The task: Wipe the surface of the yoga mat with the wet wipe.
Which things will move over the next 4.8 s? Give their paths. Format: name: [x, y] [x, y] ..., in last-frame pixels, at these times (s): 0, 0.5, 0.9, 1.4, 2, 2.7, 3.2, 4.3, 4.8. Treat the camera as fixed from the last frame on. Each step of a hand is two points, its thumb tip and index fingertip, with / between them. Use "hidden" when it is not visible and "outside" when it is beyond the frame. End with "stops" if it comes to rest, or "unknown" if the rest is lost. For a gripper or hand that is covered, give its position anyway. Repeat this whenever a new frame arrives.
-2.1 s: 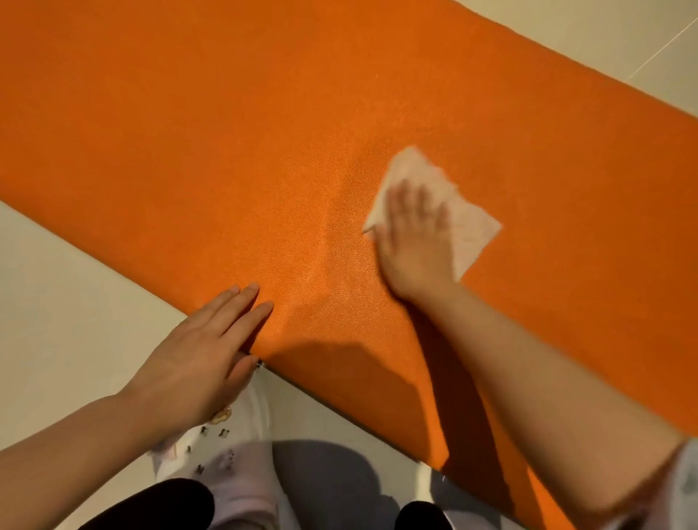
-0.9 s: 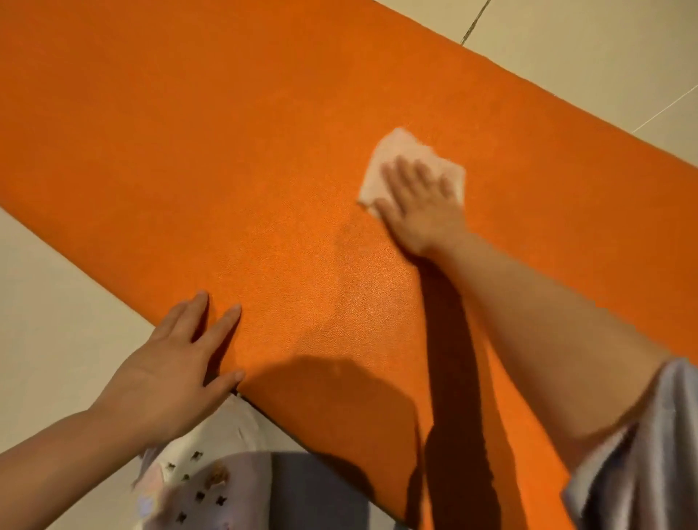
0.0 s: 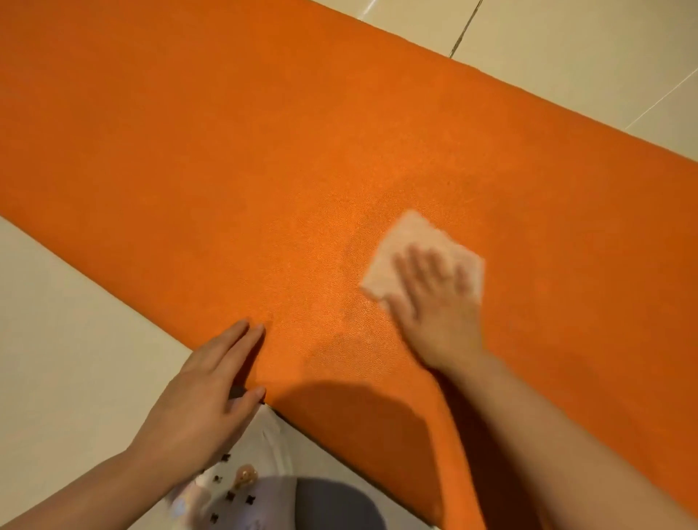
white wet wipe: [423, 266] [301, 306] [281, 334] [631, 485] [519, 434] outside outside outside hidden
orange yoga mat: [316, 213] [316, 213] [316, 213] [316, 213] [316, 213] [316, 213] [316, 213] [394, 253] hidden
left hand: [273, 384]/[265, 319] [228, 376]/[229, 327] [228, 364]/[240, 357] [346, 462]/[351, 423] [393, 485]/[398, 417] [413, 471]/[434, 369] [410, 469]/[429, 373] [431, 494]/[432, 397] unknown
right hand: [393, 297]/[403, 263] [265, 349]/[253, 312] [263, 390]/[251, 364] [572, 518]/[574, 453] [465, 449]/[457, 391] [687, 449]/outside outside/[688, 513] outside unknown

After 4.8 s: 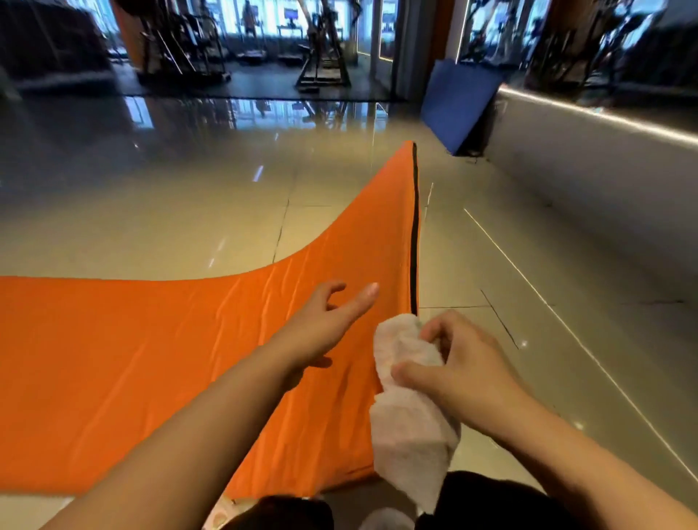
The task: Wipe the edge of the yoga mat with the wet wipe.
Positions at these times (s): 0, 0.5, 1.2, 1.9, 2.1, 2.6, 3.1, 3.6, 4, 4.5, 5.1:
white wet wipe: [412, 407] outside [103, 411] [12, 332] [72, 257] [85, 233] outside outside [77, 226] outside [11, 419]
orange yoga mat: [174, 377] [82, 390] [35, 426] [30, 422] [41, 417] [44, 423] [28, 421] [30, 417] [71, 402] [66, 401] [66, 407]
left hand: [378, 280]/[350, 276] [260, 348]/[248, 281] outside outside outside outside outside outside outside outside outside
right hand: [388, 367]/[413, 343] [259, 465]/[238, 496] [117, 418]/[103, 330] outside/[14, 221] [20, 228]/[65, 137] [45, 209]/[84, 121] outside outside [13, 212]/[49, 132] outside outside

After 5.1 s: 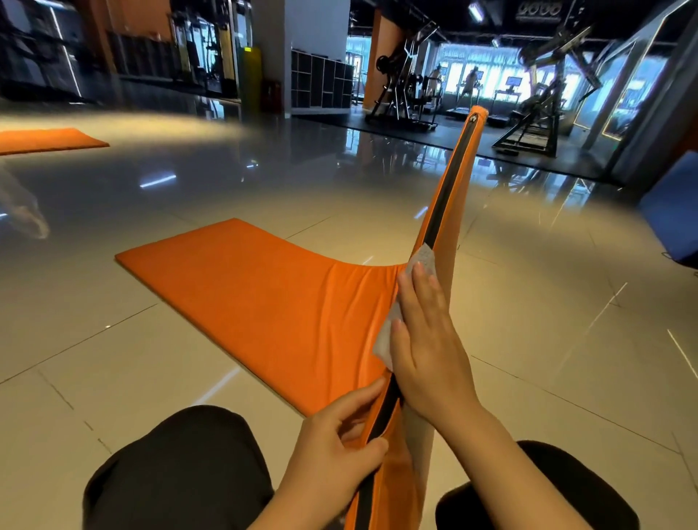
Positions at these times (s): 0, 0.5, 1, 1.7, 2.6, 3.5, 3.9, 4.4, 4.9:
white wet wipe: [401, 306] [407, 299] [418, 319] [373, 280] [414, 204] [387, 336] [461, 301] [422, 372] [463, 286]
orange yoga mat: [314, 322] [310, 329] [304, 329] [283, 323] [290, 323] [295, 336] [318, 335] [311, 342] [293, 334]
left hand: [393, 444]/[390, 382] [433, 417]/[371, 326] [421, 402]/[401, 338] [396, 453]/[384, 392] [421, 471]/[410, 401] [399, 416]/[390, 366] outside/[436, 418] [457, 506]/[427, 419] [434, 442]/[413, 407]
right hand: [398, 315]/[408, 264] [389, 316]/[404, 271] [405, 319]/[417, 275] [373, 274]/[385, 228] [421, 181]/[431, 140] [380, 319]/[412, 277] [465, 280]/[494, 261] [414, 371]/[438, 328] [461, 276]/[477, 239]

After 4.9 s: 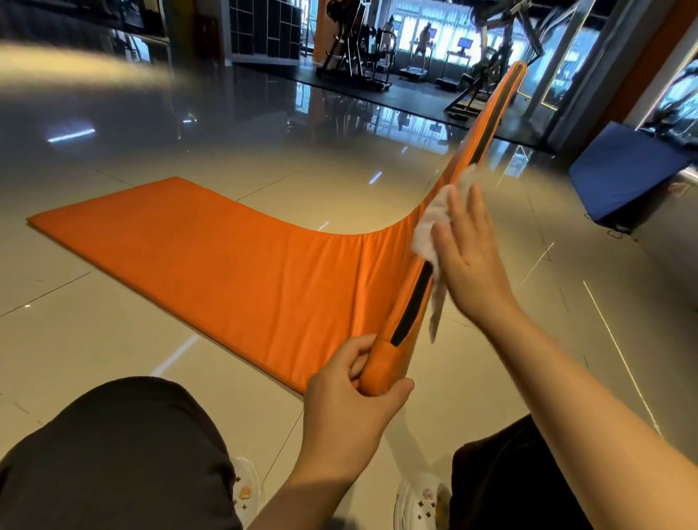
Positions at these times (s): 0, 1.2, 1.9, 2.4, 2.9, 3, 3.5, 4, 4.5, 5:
white wet wipe: [438, 232] [426, 236] [420, 326] [450, 306] [461, 283] [459, 277] [508, 277] [581, 277] [661, 227] outside
orange yoga mat: [267, 284] [270, 282] [267, 291] [270, 293] [295, 282] [303, 278] [335, 275] [372, 286] [355, 248] [300, 263]
left hand: [414, 378]/[395, 348] [400, 366]/[391, 331] [398, 386]/[404, 383] [427, 371]/[421, 356] [433, 354]/[436, 340] [429, 346]/[429, 328] [442, 389]/[420, 358] [459, 362]/[453, 347] [466, 295]/[471, 266] [386, 271]/[363, 211]
right hand: [437, 221]/[452, 185] [436, 226]/[416, 215] [399, 331]/[390, 330] [447, 297]/[433, 280] [461, 281]/[446, 267] [450, 297]/[437, 271] [505, 257]/[496, 259] [590, 266]/[575, 265] [585, 252]/[590, 210] [615, 163]/[597, 157]

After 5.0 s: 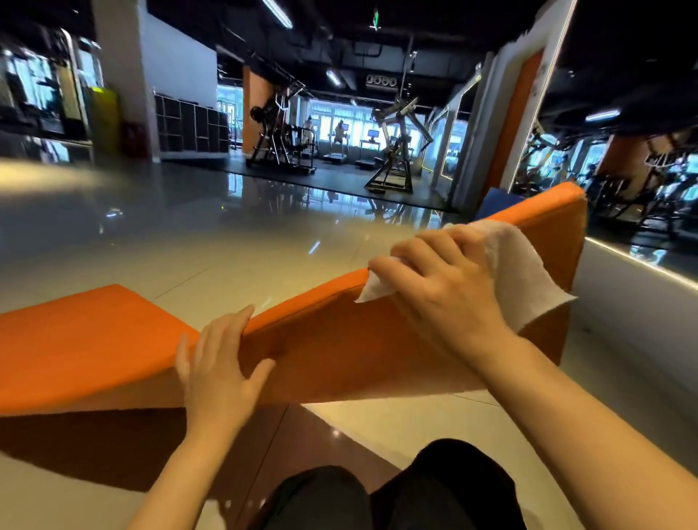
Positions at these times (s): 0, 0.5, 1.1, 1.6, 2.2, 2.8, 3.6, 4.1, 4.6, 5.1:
white wet wipe: [491, 273] outside [682, 402] [675, 385] [628, 381] [500, 330] [558, 353] [676, 403] [529, 365] [534, 348]
orange yoga mat: [185, 366] [317, 330] [369, 362] [365, 369] [348, 359] [370, 338] [375, 334] [376, 347] [368, 343] [346, 333]
left hand: [278, 354]/[250, 307] [423, 270]/[410, 256] [471, 336]/[447, 306] [418, 359]/[451, 303] [420, 358]/[446, 303] [428, 345]/[455, 305] [438, 339]/[445, 320] [434, 361]/[449, 332] [438, 350]/[435, 323] [425, 342]/[422, 318]
right hand: [393, 263]/[384, 260] [673, 317]/[653, 286] [637, 371]/[627, 361] [628, 355]/[625, 354] [602, 340]/[592, 349] [488, 323]/[482, 310] [553, 352]/[544, 333] outside/[696, 371] [528, 360]/[524, 337] [508, 339]/[503, 335]

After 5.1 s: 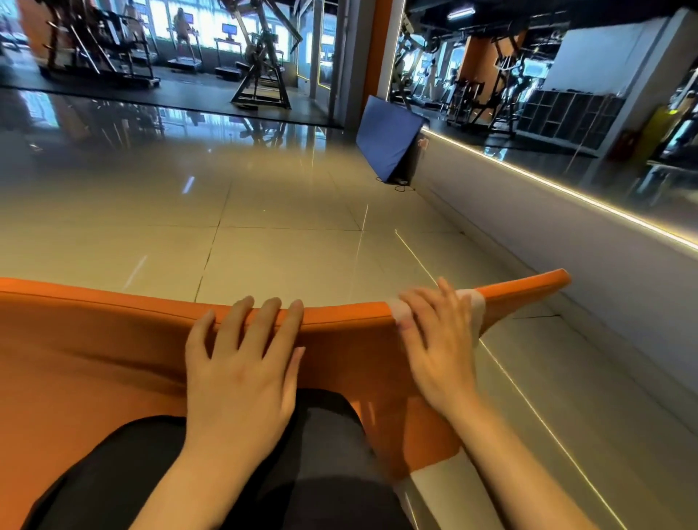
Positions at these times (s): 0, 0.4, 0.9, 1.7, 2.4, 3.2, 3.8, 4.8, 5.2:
white wet wipe: [436, 310] [411, 334] [448, 370] [458, 371] [529, 349] [501, 371] [366, 366] [465, 352] [296, 371]
orange yoga mat: [147, 372] [81, 416] outside outside outside outside outside outside outside
left hand: [290, 346]/[284, 304] [239, 341]/[238, 289] [97, 456]/[136, 372] [117, 444]/[141, 382] [119, 434]/[154, 364] [105, 452]/[138, 384] [79, 455]/[134, 372] [91, 434]/[142, 370] [67, 441]/[95, 356]
right hand: [405, 308]/[398, 295] [374, 332]/[372, 305] [424, 351]/[416, 332] [446, 351]/[428, 329] [544, 329]/[525, 310] [499, 338]/[472, 341] [320, 354]/[323, 343] [454, 332]/[431, 331] [184, 361]/[193, 333]

